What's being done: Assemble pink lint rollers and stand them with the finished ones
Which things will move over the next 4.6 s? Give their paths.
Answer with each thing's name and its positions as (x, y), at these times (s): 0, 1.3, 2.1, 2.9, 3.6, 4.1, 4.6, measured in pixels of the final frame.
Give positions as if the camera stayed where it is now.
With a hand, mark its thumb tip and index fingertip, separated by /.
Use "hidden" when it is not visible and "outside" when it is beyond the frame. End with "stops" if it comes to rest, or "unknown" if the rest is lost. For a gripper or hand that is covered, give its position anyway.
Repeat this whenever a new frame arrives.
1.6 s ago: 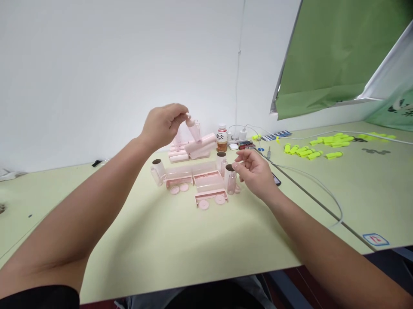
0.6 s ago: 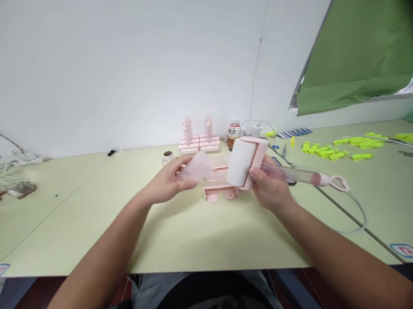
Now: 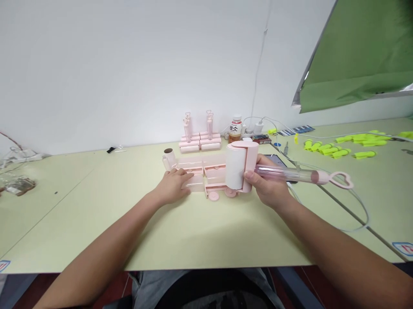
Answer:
white lint roll: (235, 167) (215, 201) (218, 202) (200, 186) (202, 185) (202, 185) (196, 178)
pink roller frame: (250, 165) (216, 223) (224, 225) (236, 238) (236, 230) (236, 227) (231, 222)
clear handle tube: (290, 174) (241, 231) (241, 250) (262, 252) (261, 248) (259, 248) (251, 247)
pink heart handle tip: (338, 179) (265, 248) (265, 287) (297, 277) (294, 277) (291, 280) (279, 282)
round pink end cap: hidden hidden hidden (216, 200) (221, 191) (223, 190) (219, 196)
left hand: (187, 190)/(193, 176) (227, 212)/(225, 187) (228, 212)/(225, 194) (199, 174)/(187, 172) (202, 179)/(188, 173) (203, 182)/(184, 175) (196, 174)/(180, 172)
right hand: (244, 172)/(248, 170) (221, 204)/(218, 190) (232, 208)/(235, 197) (217, 200)/(205, 191) (220, 191)/(207, 184) (226, 190)/(211, 181) (225, 184)/(222, 184)

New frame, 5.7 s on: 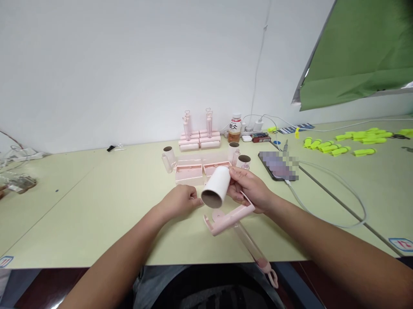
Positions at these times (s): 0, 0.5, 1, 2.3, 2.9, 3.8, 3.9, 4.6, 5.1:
white lint roll: (216, 186) (245, 190) (238, 190) (167, 172) stops
pink roller frame: (232, 220) (240, 229) (242, 223) (236, 220) (237, 219) (199, 222) (195, 222) (141, 237) (180, 187)
clear handle tube: (248, 242) (263, 243) (263, 241) (256, 240) (258, 241) (214, 221) (210, 221) (204, 224) (180, 229)
pink heart handle tip: (271, 276) (287, 272) (287, 271) (288, 274) (287, 273) hidden hidden hidden hidden
round pink end cap: hidden (212, 196) (198, 198) (195, 199) (196, 194) hidden hidden (195, 199) (195, 199)
left hand: (201, 202)/(193, 202) (223, 222)/(219, 213) (201, 208)/(198, 203) (171, 175)/(167, 168) (199, 209)/(202, 201) (206, 220)/(209, 216) (201, 220)/(202, 216) (147, 230)/(144, 233) (173, 190)/(173, 193)
right hand: (227, 169)/(230, 180) (237, 166)/(227, 172) (234, 167)/(228, 176) (222, 178)/(221, 184) (222, 178)/(225, 185) (220, 228)/(214, 222) (216, 244)/(221, 230) (213, 238)/(219, 233) (185, 238)/(188, 226)

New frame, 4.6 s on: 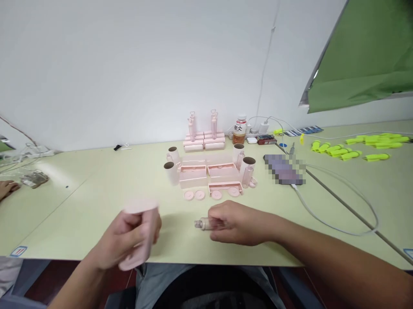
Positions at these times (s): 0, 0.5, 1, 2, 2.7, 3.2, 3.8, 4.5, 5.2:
pink roller frame: (146, 233) (181, 187) (196, 192) (196, 194) (188, 198) stops
clear handle tube: (206, 224) (182, 228) (183, 238) (186, 232) (187, 222) (177, 220) (157, 208) (162, 179) (166, 181)
left hand: (152, 227)/(148, 230) (176, 189)/(176, 192) (192, 194)/(186, 200) (187, 201)/(183, 203) (189, 219)/(188, 214) (167, 207)/(169, 215) (145, 193)/(147, 202) (168, 183)/(163, 185) (170, 191)/(165, 193)
right hand: (216, 238)/(222, 233) (187, 237)/(190, 225) (188, 247)/(189, 227) (190, 239)/(193, 230) (187, 241)/(194, 232) (192, 247)/(193, 237) (196, 245)/(191, 229) (177, 182)/(176, 181) (172, 188)/(178, 192)

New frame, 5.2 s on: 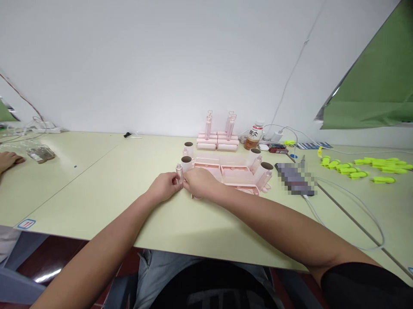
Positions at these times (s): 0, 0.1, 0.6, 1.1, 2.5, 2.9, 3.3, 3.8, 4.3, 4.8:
white lint roll: (263, 173) (263, 173) (263, 173) (263, 173) (289, 146) (238, 164) (213, 166) (217, 169) (220, 171) (227, 181)
round pink end cap: (233, 195) (233, 195) (233, 195) (233, 195) (233, 195) (233, 195) (232, 196) (235, 202) (243, 185) (241, 176)
left hand: (182, 185)/(176, 186) (182, 185)/(176, 186) (174, 163)/(169, 163) (223, 177)/(221, 180) (224, 178)/(221, 182) (229, 173)/(228, 174) (218, 162)/(212, 161) (222, 173)/(215, 167) (226, 177)/(220, 169) (234, 191)/(228, 179)
right hand: (186, 182)/(190, 187) (186, 182)/(190, 187) (276, 147)/(272, 151) (280, 168)/(268, 165) (299, 149)/(307, 149) (252, 176)/(255, 179) (234, 200)/(235, 202) (238, 203)/(239, 204) (242, 189)/(244, 189) (243, 182)/(246, 183)

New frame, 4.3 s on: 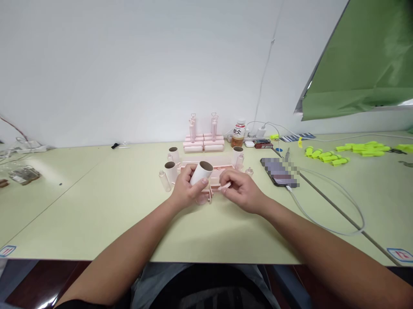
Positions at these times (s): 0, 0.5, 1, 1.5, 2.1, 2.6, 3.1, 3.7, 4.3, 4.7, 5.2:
white lint roll: (201, 174) (210, 183) (211, 183) (211, 183) (210, 184) (207, 179) (205, 179) (202, 179) (200, 176) (198, 173) (204, 174)
round pink end cap: (225, 185) (221, 177) (221, 177) (221, 177) (219, 178) (215, 171) hidden hidden hidden hidden hidden
round pink end cap: hidden hidden hidden hidden hidden hidden hidden hidden (225, 206) (221, 198) (222, 177)
left hand: (208, 180)/(202, 172) (217, 192)/(213, 181) (218, 193)/(213, 181) (218, 193)/(213, 181) (218, 193)/(214, 182) (215, 186)/(209, 174) unknown
right hand: (224, 190)/(226, 190) (224, 183)/(226, 183) (223, 183)/(227, 187) (224, 183)/(227, 187) (222, 185)/(223, 182) (227, 185)/(229, 167) (228, 190)/(230, 194) (232, 200)/(230, 198) (229, 209)/(228, 210) (224, 204)/(228, 203) (221, 185)/(227, 188)

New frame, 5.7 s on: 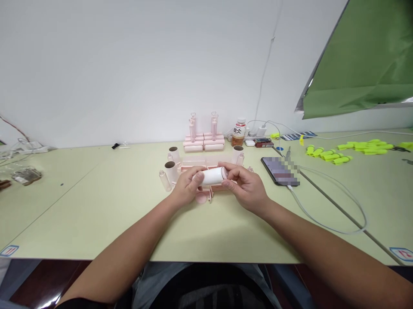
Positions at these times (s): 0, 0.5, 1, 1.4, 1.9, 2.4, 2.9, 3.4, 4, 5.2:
white lint roll: (212, 177) (211, 177) (208, 183) (199, 176) (200, 176) (200, 176) (207, 181) (212, 186) (214, 188) (206, 185)
round pink end cap: (224, 174) (219, 167) (213, 169) (200, 159) (200, 158) (201, 158) (210, 164) (218, 169) (226, 181) (216, 185)
pink roller frame: (221, 188) (221, 188) (221, 188) (223, 191) (225, 194) (223, 196) (218, 201) (220, 200) (222, 197) hidden
left hand: (203, 172)/(206, 168) (213, 190)/(210, 164) (212, 191)/(209, 163) (203, 178)/(196, 157) (203, 175)/(195, 157) (204, 174)/(196, 157) (212, 179)/(208, 163) (217, 183)/(217, 169) (214, 199)/(223, 171) (219, 198)/(205, 187)
right hand: (223, 180)/(230, 183) (225, 182)/(231, 160) (231, 174)/(227, 165) unknown

